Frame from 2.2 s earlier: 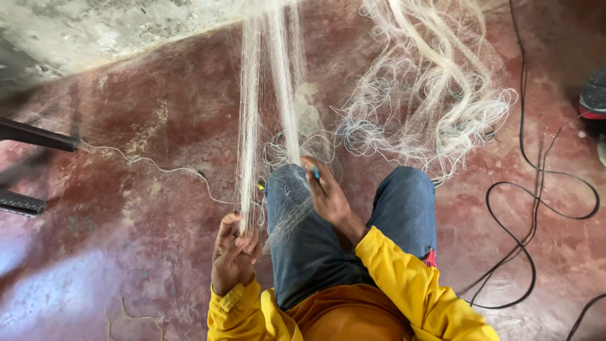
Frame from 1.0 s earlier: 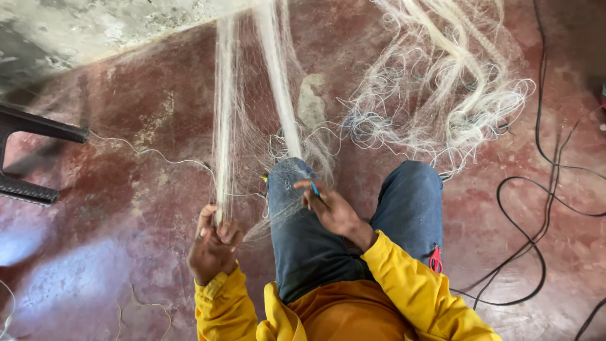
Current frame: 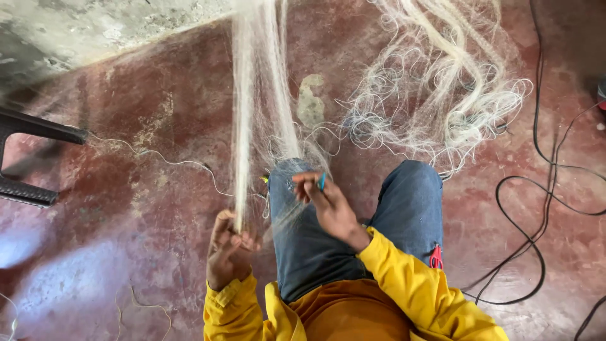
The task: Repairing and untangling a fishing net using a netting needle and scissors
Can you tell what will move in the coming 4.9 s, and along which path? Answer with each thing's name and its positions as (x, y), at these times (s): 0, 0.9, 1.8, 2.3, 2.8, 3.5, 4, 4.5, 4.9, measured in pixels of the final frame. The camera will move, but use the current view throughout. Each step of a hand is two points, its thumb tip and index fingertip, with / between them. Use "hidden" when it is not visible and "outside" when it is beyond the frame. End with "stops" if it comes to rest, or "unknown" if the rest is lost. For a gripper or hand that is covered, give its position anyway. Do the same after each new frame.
white fishing net: (263, 114) (258, 114) (253, 117) (272, 121) (272, 126) (273, 116) (263, 117) (260, 126) (265, 122)
blue netting needle: (322, 181) (328, 209) (302, 244) (269, 267) (312, 239) (347, 171) (344, 146) (406, 203) (384, 236)
left hand: (241, 240)/(236, 214) (215, 222)/(213, 205) (209, 218)/(203, 204) (255, 230)/(240, 203) (252, 233)/(241, 209) (260, 234)/(247, 210) (234, 224)/(219, 199) (220, 212)/(208, 195) (230, 213)/(218, 195)
right hand: (308, 185)/(295, 181) (321, 208)/(310, 213) (301, 242)/(289, 240) (273, 272)/(260, 247) (306, 243)/(282, 231) (325, 163)/(339, 181) (324, 152)/(329, 156) (386, 206)/(387, 208) (371, 241)/(369, 246)

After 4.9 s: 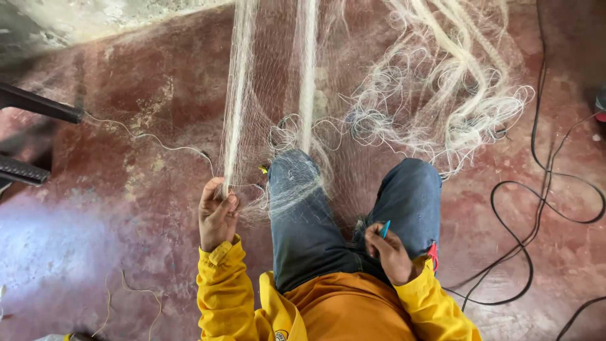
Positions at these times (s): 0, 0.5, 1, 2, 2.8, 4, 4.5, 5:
white fishing net: (273, 109) (279, 106) (291, 102) (294, 102) (279, 103) (271, 109) (278, 115) (276, 114)
blue netting needle: (384, 230) (357, 240) (312, 252) (289, 258) (332, 126) (380, 183) (469, 220) (473, 225)
left hand: (233, 200)/(222, 180) (241, 202)/(229, 178) (260, 209)/(255, 186) (258, 217)/(250, 189) (246, 226)/(242, 195) (221, 207)/(216, 185) (240, 205)/(235, 186) (227, 200)/(221, 182)
right hand: (371, 234)/(369, 239) (345, 251)/(345, 253) (310, 265)/(311, 265) (294, 262)/(287, 249) (319, 127)/(312, 117) (361, 183)/(353, 186) (443, 210)/(437, 213) (444, 214)/(438, 216)

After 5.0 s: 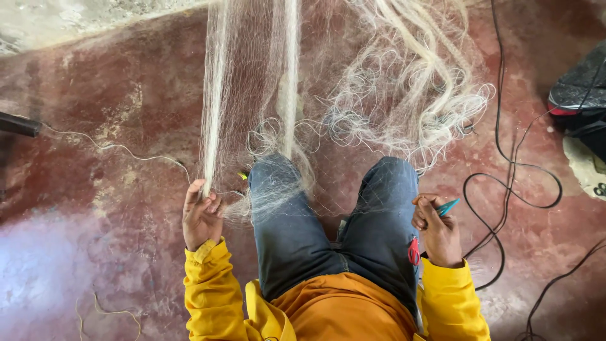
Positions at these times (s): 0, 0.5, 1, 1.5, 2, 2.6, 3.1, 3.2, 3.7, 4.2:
white fishing net: (256, 109) (261, 102) (263, 102) (228, 106) (259, 68) (268, 48) (263, 53) (267, 54) (267, 54) (263, 56)
blue netting needle: (447, 207) (443, 213) (459, 217) (436, 214) (382, 213) (377, 210) (366, 215) (368, 213) (366, 207) (374, 203)
left hand: (208, 199)/(200, 182) (216, 165)/(206, 158) (171, 74)/(163, 70) (92, 172)/(83, 172) (274, 95)/(272, 86) (305, 48)/(309, 48) (319, 64)/(323, 52) (307, 65)/(308, 59) (293, 61)/(295, 51) (285, 61)/(285, 54)
right hand: (421, 200)/(416, 202) (417, 206)/(411, 206) (436, 209)/(430, 211) (413, 211)/(406, 212) (367, 215)/(361, 216) (368, 212)/(362, 213) (358, 217)/(353, 218) (360, 216)/(355, 217) (358, 209)/(354, 207) (365, 206)/(359, 206)

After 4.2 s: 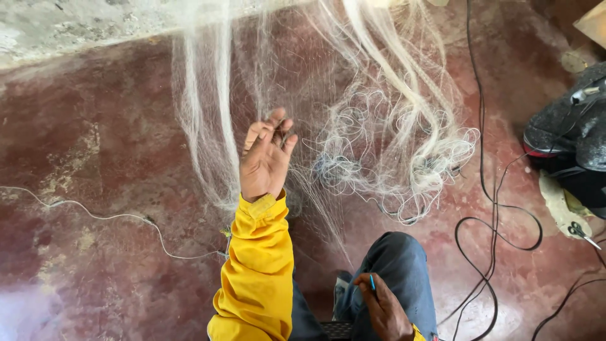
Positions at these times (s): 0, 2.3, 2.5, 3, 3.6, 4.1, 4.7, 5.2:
white fishing net: (232, 114) (213, 134) (222, 134) (274, 88) (290, 55) (281, 58) (279, 55) (285, 57)
blue netting needle: (372, 282) hidden (429, 244) (362, 110) (393, 103) (377, 104) (380, 108) (361, 117)
red-handled scissors: (435, 337) (467, 327) (412, 243) (355, 104) (389, 98) (368, 98) (360, 106) (337, 105)
left hand: (267, 137)/(268, 129) (286, 125)/(276, 141) (285, 126)/(273, 144) (302, 130)/(298, 131) (293, 106)/(300, 116) (302, 114)/(298, 114) (302, 106)/(285, 122) (315, 110)/(295, 125)
right hand: (363, 287)/(355, 285) (470, 311)/(458, 318) (423, 250)/(406, 239) (359, 132)/(343, 99) (387, 119)/(367, 93) (365, 124)/(351, 96) (352, 118)/(351, 86) (339, 113)/(333, 90)

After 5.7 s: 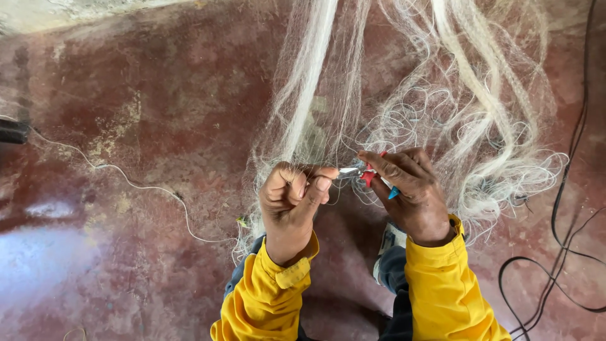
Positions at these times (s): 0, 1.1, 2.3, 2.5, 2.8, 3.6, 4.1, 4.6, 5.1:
white fishing net: (303, 118) (304, 124) (301, 108) (303, 104) (304, 107) (305, 105) (306, 102) (305, 99) (301, 99)
blue netting needle: (393, 193) (392, 190) (403, 218) (408, 221) (406, 219) (407, 206) (410, 202) (411, 193) (400, 204)
red-handled scissors: (365, 172) (369, 170) (368, 203) (370, 206) (366, 207) (365, 196) (369, 194) (375, 171) (362, 187)
left hand: (325, 181)/(299, 202) (334, 178)/(312, 201) (298, 195)/(283, 199) (306, 196)/(288, 198) (316, 194)/(300, 193) (328, 191)/(309, 197) (332, 191)/(311, 197) (331, 187)/(312, 198) (311, 156)/(299, 182)
right hand: (370, 173)/(363, 150) (373, 165)/(366, 147) (374, 242)/(354, 196) (382, 244)/(359, 195) (379, 242)/(356, 195) (373, 224)/(353, 187) (379, 222)/(358, 186) (371, 197)/(380, 151) (358, 217)/(352, 180)

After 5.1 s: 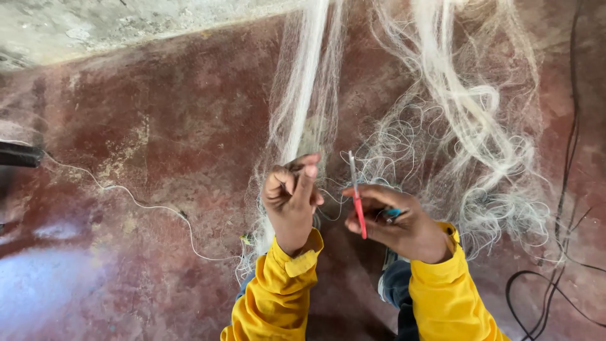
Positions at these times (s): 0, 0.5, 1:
blue netting needle: (393, 212) (377, 215) (378, 212)
red-handled scissors: (357, 197) (344, 205) (345, 203)
right hand: (354, 226)/(348, 191) (349, 233)/(332, 211) (350, 227)/(333, 209)

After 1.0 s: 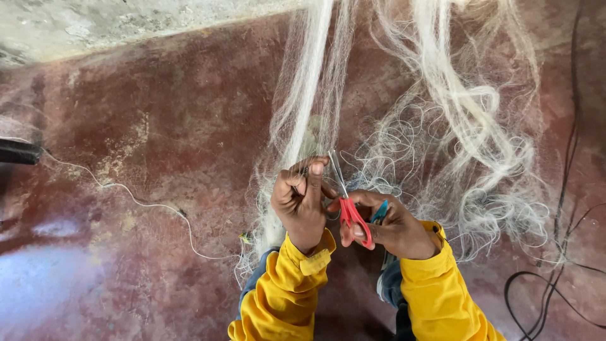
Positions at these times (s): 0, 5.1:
white fishing net: (301, 118) (294, 136)
left hand: (314, 166)/(307, 194) (290, 166)/(288, 173)

